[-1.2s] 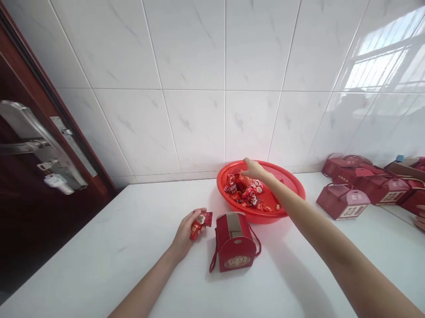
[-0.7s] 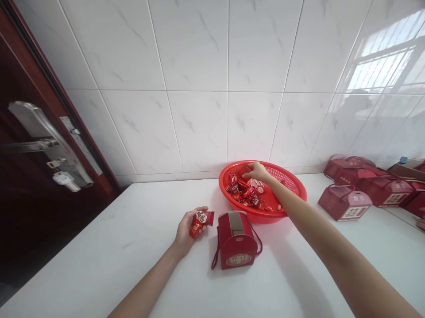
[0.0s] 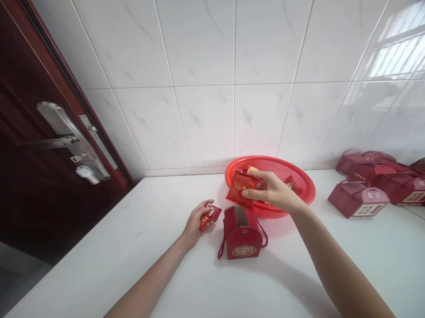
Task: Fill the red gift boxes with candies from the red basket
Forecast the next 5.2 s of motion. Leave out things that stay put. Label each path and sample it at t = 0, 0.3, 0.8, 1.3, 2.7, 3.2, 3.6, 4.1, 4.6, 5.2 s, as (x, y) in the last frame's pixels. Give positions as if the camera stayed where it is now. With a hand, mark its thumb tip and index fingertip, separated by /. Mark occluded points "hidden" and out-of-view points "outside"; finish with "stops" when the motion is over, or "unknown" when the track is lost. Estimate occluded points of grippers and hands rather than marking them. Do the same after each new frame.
red gift box with cord handles: (242, 234) (242, 234) (242, 234) (245, 241) (243, 246) stops
large red snack packet: (243, 188) (249, 187) (267, 169) (236, 202) (241, 227) (238, 242) (236, 242) hidden hidden hidden
dark red candy packet with white label: (213, 212) (206, 214) (220, 237) (225, 252) hidden hidden (216, 260) (220, 240) (220, 221) (239, 213)
left hand: (212, 208)/(213, 202) (213, 201)/(214, 203) (233, 232)/(235, 230) (233, 244)/(254, 229) (213, 265)/(248, 257) (212, 267)/(242, 265) (225, 244)/(244, 236) (224, 214)/(231, 215) (226, 209)/(223, 199) (235, 225)/(240, 233)
right hand: (242, 191)/(240, 183) (247, 189)/(246, 187) (263, 169)/(263, 169) (237, 201)/(248, 200) (249, 221)/(244, 230) (252, 228)/(236, 235) (241, 246)/(231, 235) (230, 242)/(218, 220) (228, 230)/(214, 204) (246, 219)/(249, 216)

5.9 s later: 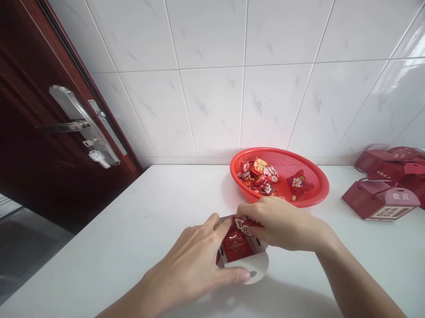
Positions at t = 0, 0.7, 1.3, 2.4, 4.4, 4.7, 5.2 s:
red gift box with cord handles: (240, 248) (239, 249) (224, 240) (232, 247) (231, 254) (233, 253) (235, 254)
dark red candy packet with white label: (242, 226) (242, 233) (226, 222) (234, 230) hidden hidden hidden
left hand: (247, 271)/(238, 236) (241, 277)/(235, 221) (228, 276)/(217, 251) (240, 278)/(233, 229) (246, 285)/(237, 216) (246, 286)/(239, 217) (250, 280)/(236, 212)
right hand: (252, 223)/(255, 229) (254, 226)/(254, 239) (236, 226)/(236, 238) (249, 231)/(244, 241) (241, 263)/(238, 270) (242, 244)/(231, 256) (243, 240)/(232, 252)

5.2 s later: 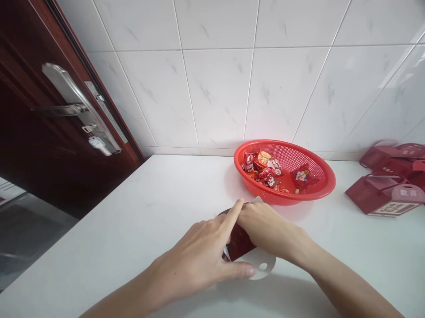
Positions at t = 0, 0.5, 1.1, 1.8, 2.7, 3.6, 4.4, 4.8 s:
small orange-red candy with gold lettering: hidden (206, 231) (215, 222) (232, 191) (236, 197) (234, 197) (231, 204) (229, 209)
left hand: (255, 268)/(240, 202) (214, 190)/(223, 170) (208, 187)/(225, 173) (233, 203)/(233, 199) (226, 196)/(220, 192) (221, 188)/(224, 188) (237, 207)/(237, 206) (240, 213)/(240, 212)
right hand: (247, 230)/(236, 241) (234, 214)/(245, 224) (211, 231)/(213, 217) (238, 211)/(237, 191) (243, 210)/(240, 196) (243, 217)/(251, 210) (237, 226)/(250, 221) (234, 231)/(248, 226)

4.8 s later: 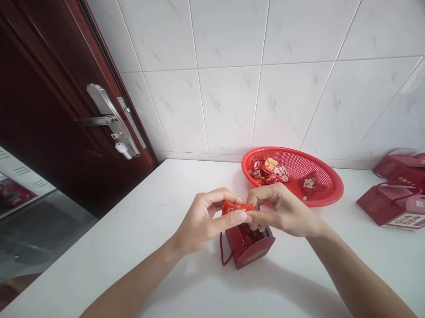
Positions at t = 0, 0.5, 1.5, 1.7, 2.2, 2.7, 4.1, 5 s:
red gift box with cord handles: (249, 243) (249, 243) (249, 243) (249, 243) (249, 243) (249, 243) (251, 256) (248, 237)
small orange-red candy with gold lettering: (238, 208) (235, 203) (244, 192) (244, 192) (245, 196) (251, 199) hidden hidden
left hand: (248, 212)/(247, 211) (244, 203)/(241, 210) (237, 191)/(245, 193) (238, 194)/(243, 192) (242, 199)/(243, 197) (247, 211)/(250, 204) (245, 268)/(256, 243) (247, 222)/(245, 215)
right hand: (242, 227)/(254, 225) (237, 218)/(251, 221) (249, 202)/(260, 207) (250, 200)/(261, 205) (253, 203)/(262, 205) (256, 207)/(265, 203) (269, 226)/(269, 238) (266, 229)/(256, 228)

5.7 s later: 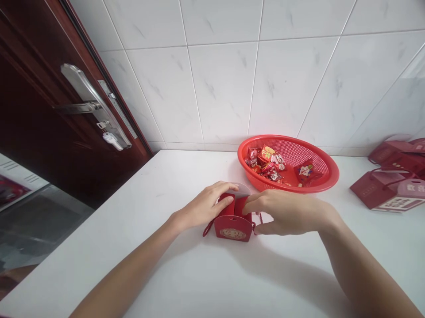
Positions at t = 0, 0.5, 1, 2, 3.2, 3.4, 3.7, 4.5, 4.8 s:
left hand: (234, 197)/(242, 192) (236, 200)/(240, 197) (227, 208)/(229, 200) (223, 210)/(225, 195) stops
right hand: (258, 226)/(258, 229) (257, 226)/(254, 225) (245, 236)/(253, 228) (247, 228)/(257, 227) stops

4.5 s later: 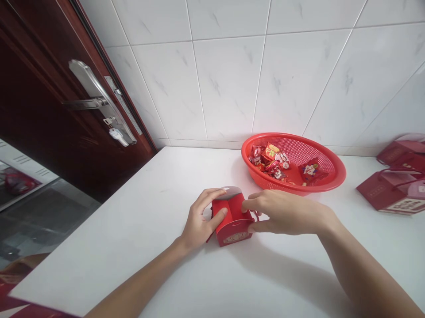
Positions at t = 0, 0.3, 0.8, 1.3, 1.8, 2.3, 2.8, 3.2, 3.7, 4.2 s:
left hand: (225, 207)/(227, 192) (224, 205)/(228, 192) (225, 207)/(229, 193) (226, 208)/(229, 194) (226, 208)/(229, 194) (217, 210)/(225, 192) (225, 213)/(230, 200) (226, 213)/(229, 200) (229, 211)/(231, 198) (210, 205)/(218, 194)
right hand: (250, 226)/(258, 225) (250, 226)/(257, 225) (250, 225)/(256, 224) (250, 225)/(256, 224) (250, 226)/(258, 225) (242, 217)/(258, 224) (244, 210)/(258, 213) (238, 205)/(259, 213) (242, 214)/(258, 215) (239, 219)/(244, 225)

